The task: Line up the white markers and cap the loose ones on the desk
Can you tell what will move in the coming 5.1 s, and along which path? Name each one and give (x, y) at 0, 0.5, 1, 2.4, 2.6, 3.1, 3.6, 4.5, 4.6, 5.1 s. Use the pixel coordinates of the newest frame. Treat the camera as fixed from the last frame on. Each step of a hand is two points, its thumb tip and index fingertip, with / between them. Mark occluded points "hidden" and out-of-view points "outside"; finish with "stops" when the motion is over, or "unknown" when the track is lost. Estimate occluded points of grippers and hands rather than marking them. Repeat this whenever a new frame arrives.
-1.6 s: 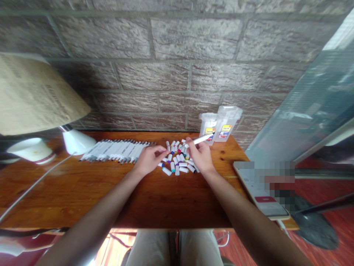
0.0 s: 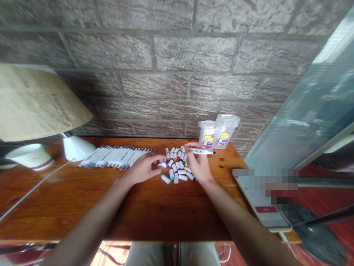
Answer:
white marker: (200, 151) (198, 148) (194, 146) (192, 148) (196, 149) (185, 157) (184, 158) (183, 160) (183, 161) (184, 167)
left hand: (161, 167)/(168, 161) (164, 167)/(168, 164) (161, 158)/(161, 145) (166, 165)/(167, 162) (167, 167)/(168, 165) (167, 170)/(168, 168) (168, 171)/(170, 168) stops
right hand: (186, 148)/(185, 147) (185, 147)/(182, 151) (184, 151)/(181, 158) (187, 143)/(184, 148) (193, 140)/(188, 147) (180, 150)/(177, 155) (178, 154)/(177, 158) (178, 156)/(174, 158) (179, 157)/(174, 159) (181, 167)/(176, 170)

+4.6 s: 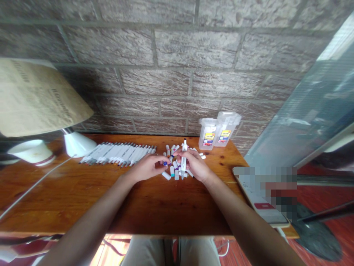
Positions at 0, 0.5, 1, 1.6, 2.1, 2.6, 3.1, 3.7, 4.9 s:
white marker: (184, 158) (184, 164) (183, 167) (188, 157) (189, 155) (189, 156) (188, 156) (187, 154) (189, 152)
left hand: (166, 167)/(170, 166) (166, 168)/(170, 168) (168, 168)/(171, 167) (165, 159)/(167, 159) (164, 163)/(166, 162) (163, 158)/(166, 157) (165, 160)/(167, 158) (164, 153)/(164, 155) (163, 154)/(164, 155)
right hand: (179, 154)/(174, 156) (181, 165)/(176, 167) (180, 168)/(176, 171) (185, 154)/(181, 155) (186, 151)/(182, 153) (185, 151)/(181, 153) (184, 152)/(180, 154) (183, 147)/(179, 151) (188, 142)/(195, 147)

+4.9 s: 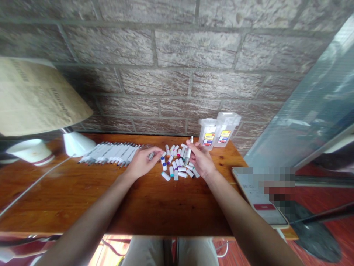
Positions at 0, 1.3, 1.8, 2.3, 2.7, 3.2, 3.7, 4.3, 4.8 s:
white marker: (189, 151) (191, 141) (193, 145) (185, 148) (185, 148) (185, 148) (175, 157) (174, 165) (173, 167)
white cap with indigo end: (164, 166) (164, 166) (164, 166) (164, 163) (164, 163) (164, 164) (159, 151) (154, 148) (156, 148)
left hand: (163, 153)/(164, 154) (168, 164)/(172, 161) (162, 153)/(164, 153) (168, 165)/(168, 163) (167, 169)/(168, 165) (168, 168)/(169, 166) (160, 147)/(160, 151) (154, 140)/(155, 146) (157, 142)/(156, 147)
right hand: (188, 141)/(195, 146) (187, 142)/(187, 140) (191, 139)/(194, 150) (182, 146)/(185, 157) (182, 146)/(185, 156) (182, 146)/(184, 156) (171, 161)/(167, 156) (168, 166)/(165, 165) (166, 170)/(165, 171)

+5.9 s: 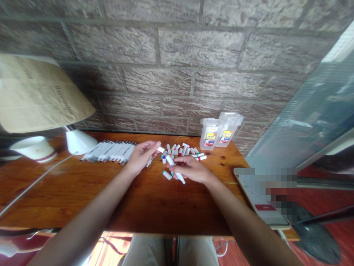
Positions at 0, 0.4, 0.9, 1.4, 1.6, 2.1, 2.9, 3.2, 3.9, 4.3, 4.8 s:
left hand: (162, 144)/(161, 149) (159, 141)/(157, 149) (154, 138)/(154, 151) (156, 140)/(156, 149) (156, 140)/(157, 149) (155, 139)/(155, 151) (156, 140)/(155, 154) (157, 141)/(156, 154) (159, 142)/(158, 154) (159, 142)/(158, 154) (166, 151)/(163, 152)
right hand: (168, 168)/(168, 172) (170, 164)/(171, 167) (170, 163)/(169, 165) (169, 166)/(168, 165) (169, 166)/(168, 165) (169, 166)/(168, 165) (169, 166)/(168, 165) (169, 166)/(168, 165) (169, 166)/(169, 165) stops

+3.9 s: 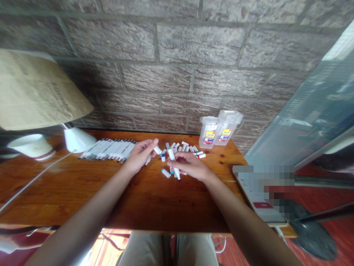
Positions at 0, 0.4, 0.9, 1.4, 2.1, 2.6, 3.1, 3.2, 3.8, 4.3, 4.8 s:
white cap with indigo end: (157, 150) (157, 150) (163, 152) (163, 155) (160, 144) (160, 143) (160, 145) (161, 144) (161, 145) (162, 146) (165, 148)
left hand: (158, 141)/(157, 152) (158, 140)/(156, 152) (165, 150)/(162, 151) (169, 159)/(166, 158) (160, 143)/(159, 141) (158, 141)/(160, 139) (160, 141)/(159, 142) (160, 142)/(159, 143) (161, 142)/(160, 143) (161, 143)/(162, 141) (165, 149)/(168, 143)

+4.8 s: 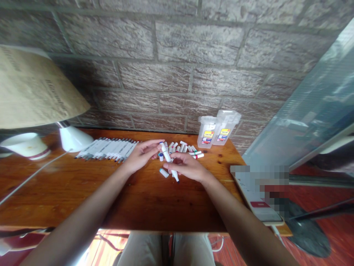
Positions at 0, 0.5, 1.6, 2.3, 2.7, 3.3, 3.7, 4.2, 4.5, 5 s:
white marker: (171, 163) (178, 169) (180, 139) (178, 140) (186, 146) (188, 144) (189, 140) (180, 140) (179, 143) (178, 145)
white cap with indigo end: (163, 147) (169, 151) (170, 152) (171, 155) (171, 156) (171, 153) (179, 155) hidden hidden hidden
left hand: (163, 147)/(166, 142) (166, 156)/(171, 145) (168, 159)/(167, 162) (171, 160)/(169, 165) (170, 159)/(170, 161) (169, 159)/(170, 163) (170, 159)/(169, 163) stops
right hand: (164, 166)/(162, 163) (166, 157)/(164, 157) (175, 152)/(168, 148) (170, 154)/(168, 152) (170, 153)/(171, 156) (173, 150)/(171, 148) (176, 146)/(177, 144) (183, 139)/(177, 148) (181, 143)/(178, 148) (178, 144)/(174, 149)

